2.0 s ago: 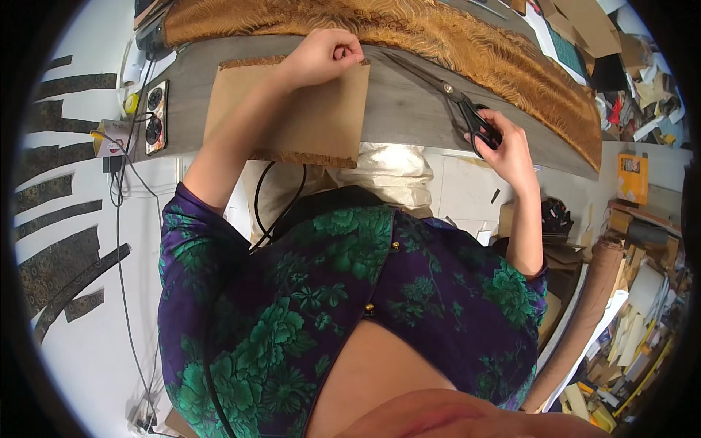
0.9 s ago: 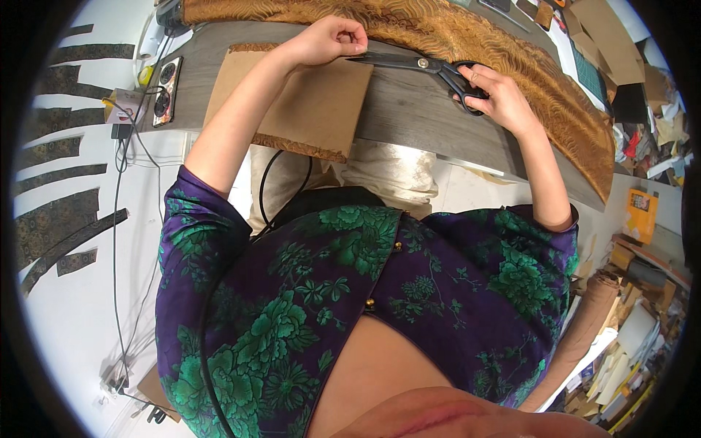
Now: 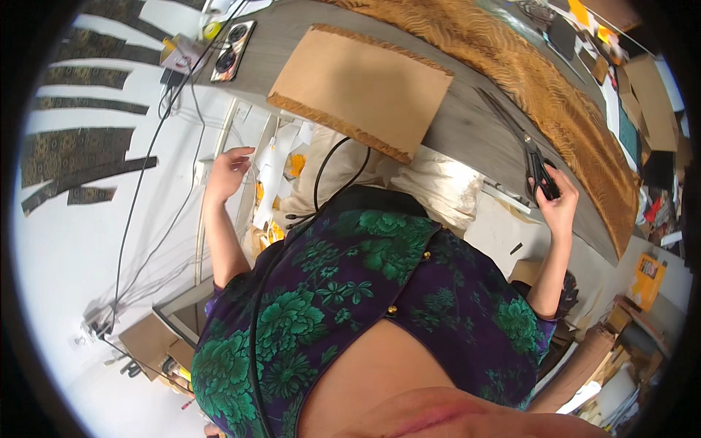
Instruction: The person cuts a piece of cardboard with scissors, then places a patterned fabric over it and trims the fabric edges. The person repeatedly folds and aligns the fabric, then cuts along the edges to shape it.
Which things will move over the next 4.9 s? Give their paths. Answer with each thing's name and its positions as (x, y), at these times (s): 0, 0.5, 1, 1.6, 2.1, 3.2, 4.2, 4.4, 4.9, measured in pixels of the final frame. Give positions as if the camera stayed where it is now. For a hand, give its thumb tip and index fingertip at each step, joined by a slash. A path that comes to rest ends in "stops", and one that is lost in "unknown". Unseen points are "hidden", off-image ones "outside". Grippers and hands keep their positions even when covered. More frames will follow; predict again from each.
black-handled tailor scissors: (529, 142) (483, 107) (370, 49) (355, 46) (353, 55) (369, 39) (354, 110) (346, 111) (337, 101)
left hand: (248, 160)/(253, 153) (294, 48)/(294, 42) (323, 27)/(321, 24) (318, 29)/(319, 23) (307, 34)/(306, 30) (265, 41)/(264, 40) (279, 104)/(280, 102) stops
right hand: (535, 182)/(546, 165) (495, 156)/(511, 132) (408, 96)/(421, 68) (395, 90)/(402, 68) (397, 95)/(407, 72) (412, 86)/(420, 62) (413, 150)/(409, 118) (407, 147)/(401, 116) (403, 131)/(394, 100)

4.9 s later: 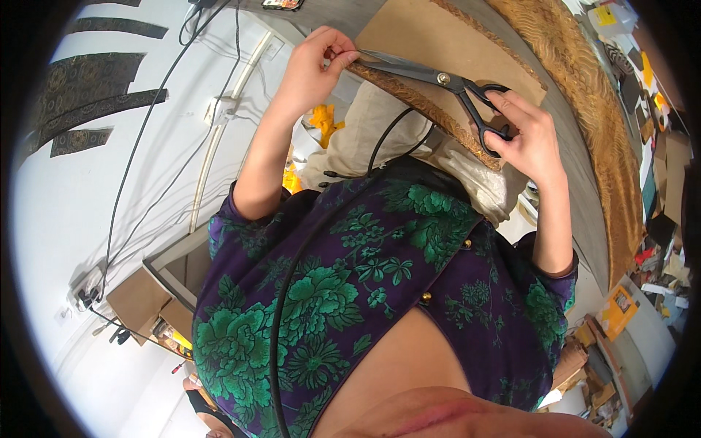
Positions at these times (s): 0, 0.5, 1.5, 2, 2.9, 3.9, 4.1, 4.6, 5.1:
black-handled tailor scissors: (446, 80) (437, 68) (555, 157) (540, 165) (574, 132) (579, 141) stops
cardboard lid with fabric-covered edges: (449, 66) (446, 71) (443, 71) (441, 57) (459, 44) outside outside outside (557, 61)
left hand: (350, 53)/(347, 50) (350, 51)/(347, 50) (355, 40)/(331, 20) (471, 126)/(482, 87) (440, 114)/(489, 75) outside outside outside (419, 15)/outside
right hand: (489, 130)/(490, 96) (489, 115)/(483, 78) (534, 198)/(555, 184) (519, 202)/(540, 191) (570, 175)/(583, 158) (532, 66)/(544, 52) (542, 74)/(552, 55) (501, 47)/(527, 13) (539, 62)/(529, 23)

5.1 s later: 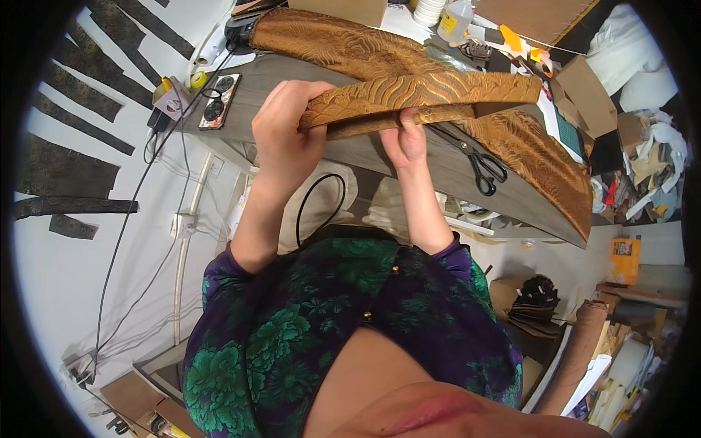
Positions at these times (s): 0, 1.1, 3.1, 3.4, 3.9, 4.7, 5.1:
black-handled tailor scissors: (466, 148) (466, 148) (466, 148) (466, 148) (463, 149) (544, 125) (552, 128)
cardboard lid with fabric-covered edges: (416, 101) (419, 135) (331, 121) (351, 135) (323, 126) (342, 127) (342, 127)
gold patterned brocade fabric: (405, 60) (405, 60) (405, 60) (405, 60) (405, 60) (405, 60) (447, 86)
left hand: (312, 114)/(328, 91) (314, 123)/(329, 107) (263, 108)/(286, 96) (260, 142)/(277, 127) (243, 143)/(256, 130) (292, 103)/(283, 90) (368, 60)/(377, 46)
right hand: (411, 109)/(399, 84) (429, 112)/(419, 113) (358, 152)/(370, 122) (365, 176)/(367, 155) (458, 157)/(467, 147) (546, 128)/(550, 124) (483, 114)/(487, 102)

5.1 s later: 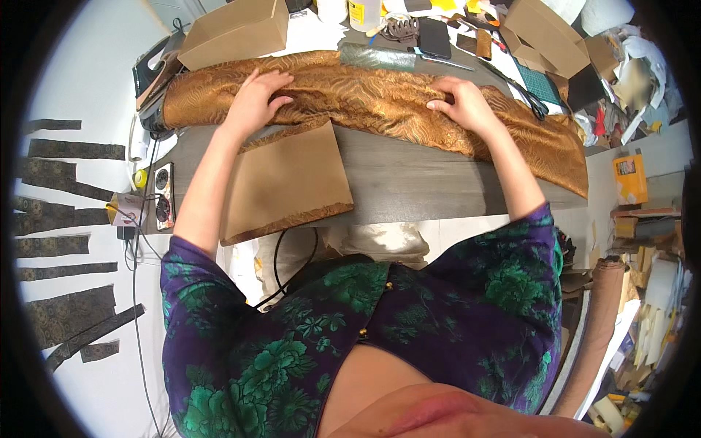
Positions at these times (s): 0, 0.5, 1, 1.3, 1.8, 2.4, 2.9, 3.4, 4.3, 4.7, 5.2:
cardboard lid with fabric-covered edges: (287, 178) (287, 178) (275, 191) (237, 108) (233, 19) (216, 38) (216, 38) (216, 38) (216, 38) (216, 38) hidden
gold patterned brocade fabric: (372, 99) (363, 109) (351, 105) (351, 105) (351, 105) (327, 103) (339, 141) (332, 124) (263, 109) (303, 130) (306, 152)
left hand: (283, 95)/(287, 75) (280, 133)/(281, 107) (226, 200)/(214, 191) (179, 148)/(174, 129) (190, 30)/(188, 31) (266, 104)/(262, 85) (269, 138)/(263, 123) (288, 123)/(273, 84) (147, 90)/(152, 60) (222, 118)/(214, 99) (260, 182)/(247, 176)
right hand: (432, 103)/(434, 86) (439, 124)/(437, 114) (330, 203)/(345, 166) (316, 102)/(328, 58) (274, 1)/outside (386, 94)/(395, 87) (401, 132)/(407, 124) (420, 53)/(416, 46) (554, 45)/(554, 36) (415, 74)/(430, 44) (402, 188)/(409, 165)

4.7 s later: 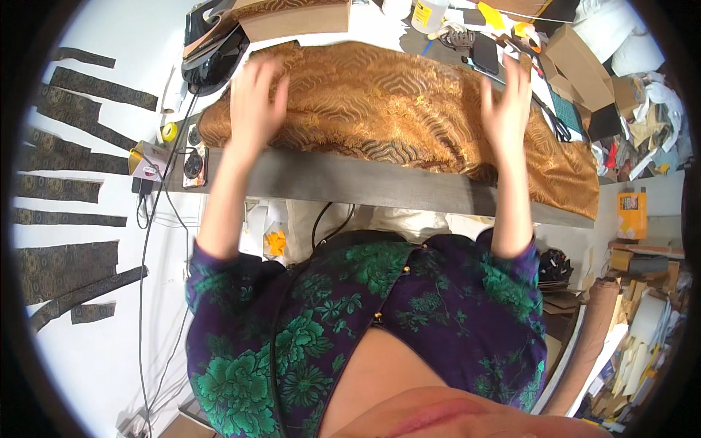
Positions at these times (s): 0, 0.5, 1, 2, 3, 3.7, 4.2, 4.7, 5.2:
gold patterned brocade fabric: (389, 109) (377, 132) (373, 143) (366, 137) (365, 138) (366, 64) (366, 107) (365, 150) (351, 146)
left hand: (288, 80)/(288, 58) (316, 152)/(300, 144) (294, 102)/(285, 89) (261, 86)/(240, 75) (232, 82)/(231, 64) unknown
right hand: (479, 83)/(499, 61) (449, 183)/(459, 164) (446, 96)/(452, 91) (461, 100)/(472, 77) (469, 101)/(487, 87) (660, 126)/(667, 131) (585, 74)/(588, 71) (474, 93)/(478, 87) (329, 6)/outside

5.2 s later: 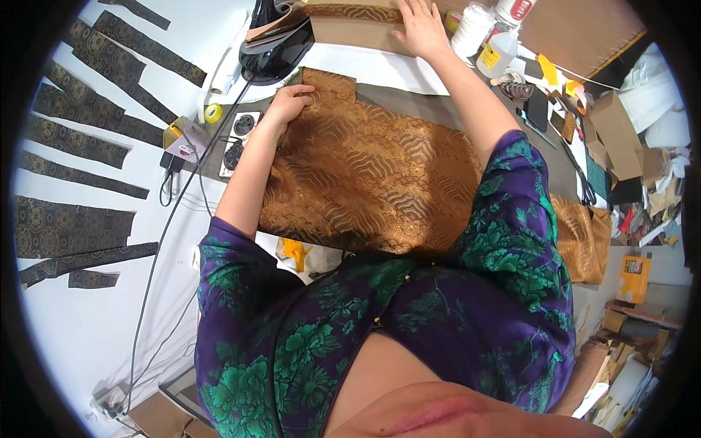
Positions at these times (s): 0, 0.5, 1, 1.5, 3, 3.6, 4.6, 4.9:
cardboard lid with fabric-covered edges: (356, 10) hidden hidden hidden (431, 21) (428, 22) (433, 21) hidden
gold patterned brocade fabric: (400, 175) (395, 175) (413, 185) stops
plain cardboard box: (359, 32) (359, 32) (376, 26) (401, 41) (420, 72) (416, 71) (416, 69) (414, 82)
left hand: (314, 98)/(317, 89) (318, 98)/(317, 90) (365, 19)/(361, 10) outside (357, 4)/(372, 14) (355, 6)/(371, 14) (354, 17)/(369, 27) (319, 37)/(325, 47)
right hand: (404, 29)/(407, 0) (410, 1)/outside (461, 9)/outside (530, 20)/outside (498, 41)/(483, 39) (498, 40)/(478, 38) (495, 71)/(484, 69) (528, 106)/(519, 98)

